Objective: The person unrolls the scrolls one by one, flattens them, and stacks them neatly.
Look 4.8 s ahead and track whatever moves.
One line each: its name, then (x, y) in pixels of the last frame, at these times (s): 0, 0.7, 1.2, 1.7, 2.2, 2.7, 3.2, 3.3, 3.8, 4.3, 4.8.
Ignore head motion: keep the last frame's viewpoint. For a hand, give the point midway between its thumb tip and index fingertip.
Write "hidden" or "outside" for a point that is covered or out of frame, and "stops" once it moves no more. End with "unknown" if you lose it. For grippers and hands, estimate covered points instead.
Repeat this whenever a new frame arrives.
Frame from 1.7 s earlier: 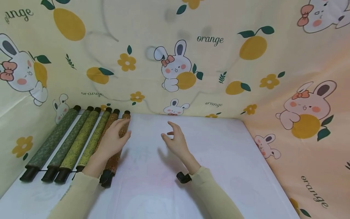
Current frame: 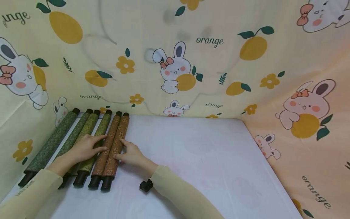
brown patterned scroll: (113, 146) (112, 144) (120, 142) (140, 147) (162, 156) (166, 161) (165, 162) stops
left hand: (110, 141) (113, 140) (120, 137) (142, 141) (162, 152) (167, 157) (167, 158) (167, 158) (163, 157) (160, 161) (157, 162)
right hand: (120, 147) (119, 146) (128, 143) (151, 147) (172, 155) (176, 160) (173, 159) (173, 160) (177, 159) (181, 164) (183, 165)

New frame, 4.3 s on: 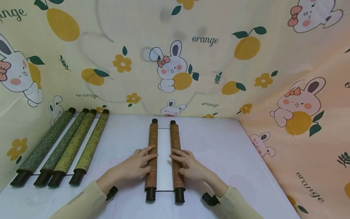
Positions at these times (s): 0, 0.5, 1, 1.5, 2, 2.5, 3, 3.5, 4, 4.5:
left hand: (158, 159) (154, 160) (150, 160) (146, 159) (140, 160) (134, 160) (128, 163) (127, 166) (121, 165) (118, 165)
right hand: (178, 161) (181, 162) (188, 161) (194, 161) (198, 160) (205, 159) (210, 161) (211, 164) (219, 161) (223, 163)

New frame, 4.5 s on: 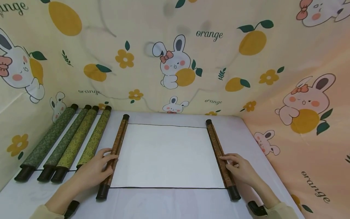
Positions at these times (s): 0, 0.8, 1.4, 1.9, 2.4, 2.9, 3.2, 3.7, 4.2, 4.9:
brown patterned scroll: (168, 154) (167, 154) (168, 154) (168, 152) (167, 144) stops
left hand: (120, 162) (111, 163) (115, 164) (115, 161) (118, 152) (119, 152) (119, 152) (112, 148) (87, 139) (78, 144)
right hand: (226, 161) (231, 162) (228, 163) (228, 160) (225, 151) (223, 149) (222, 150) (215, 143) (165, 134) (102, 141)

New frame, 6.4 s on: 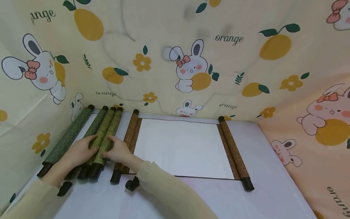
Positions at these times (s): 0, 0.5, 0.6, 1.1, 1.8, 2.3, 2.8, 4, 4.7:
yellow-green patterned scroll: (103, 139) (109, 131) (114, 129) (142, 127) (180, 133) (181, 134) (182, 137) (182, 135) (186, 135)
left hand: (101, 141) (106, 139) (110, 139) (138, 143) (173, 147) (176, 147) (176, 149) (172, 145) (168, 143)
right hand: (106, 145) (115, 142) (120, 142) (152, 140) (189, 147) (193, 146) (192, 145) (199, 142) (207, 140)

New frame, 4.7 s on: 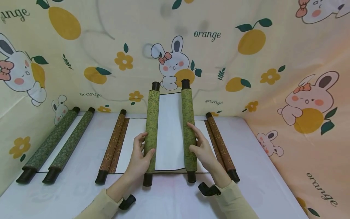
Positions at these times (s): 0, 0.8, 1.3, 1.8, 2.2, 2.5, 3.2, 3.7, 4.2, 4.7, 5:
yellow-green patterned scroll: (170, 131) (166, 133) (165, 133) (168, 132) (166, 132) (165, 135) (163, 137) (163, 139) stops
left hand: (153, 140) (151, 141) (148, 137) (145, 137) (137, 135) (136, 136) (135, 138) (130, 140) (125, 139) (129, 140) (124, 140)
right hand: (192, 135) (184, 137) (187, 136) (193, 134) (200, 132) (200, 132) (199, 134) (204, 135) (209, 136) (206, 137) (210, 135)

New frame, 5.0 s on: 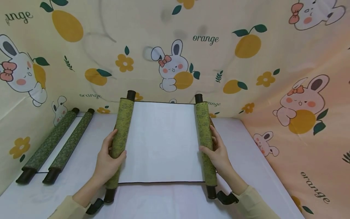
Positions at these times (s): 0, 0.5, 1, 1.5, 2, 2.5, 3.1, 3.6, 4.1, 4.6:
yellow-green patterned scroll: (164, 141) (164, 143) (163, 144) (162, 144) (162, 145) (160, 147) (156, 149) (155, 146) stops
left hand: (124, 140) (122, 142) (119, 140) (121, 140) (115, 140) (110, 141) (107, 141) (100, 135) (104, 133) (106, 134)
right hand: (208, 135) (213, 136) (213, 137) (211, 139) (217, 137) (220, 138) (218, 139) (219, 135) (212, 135) (211, 136)

